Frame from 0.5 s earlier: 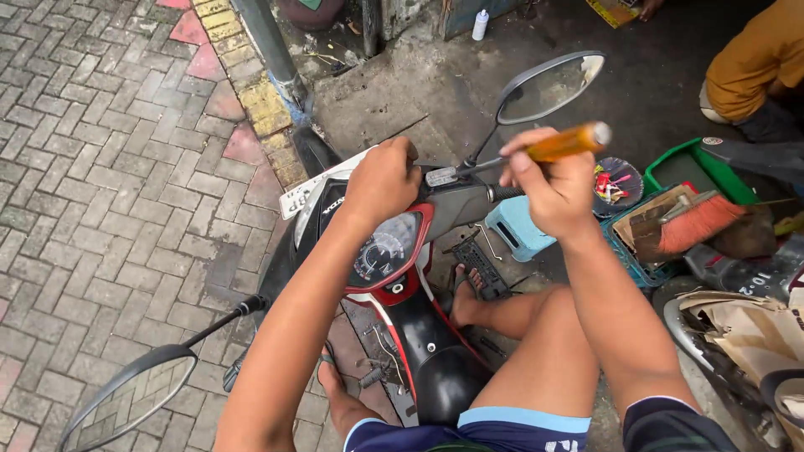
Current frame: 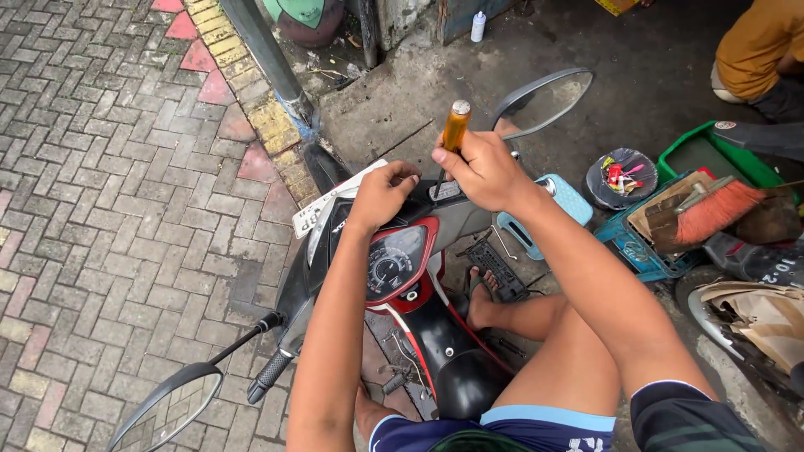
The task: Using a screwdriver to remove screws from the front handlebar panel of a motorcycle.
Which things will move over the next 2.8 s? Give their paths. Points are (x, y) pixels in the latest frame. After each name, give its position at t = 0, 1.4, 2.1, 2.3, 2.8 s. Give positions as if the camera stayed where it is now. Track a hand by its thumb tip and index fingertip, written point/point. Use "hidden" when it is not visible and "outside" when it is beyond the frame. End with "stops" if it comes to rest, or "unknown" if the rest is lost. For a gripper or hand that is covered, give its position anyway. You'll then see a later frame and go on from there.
screwdriver with amber handle: (451, 142) (425, 114) (425, 122) (423, 121) (413, 131)
left hand: (415, 176)/(419, 170) (381, 149)/(389, 147) stops
right hand: (440, 145)/(435, 154) (416, 118)/(419, 134) (416, 127)/(421, 142) (414, 126)/(420, 140) (403, 138)/(418, 151)

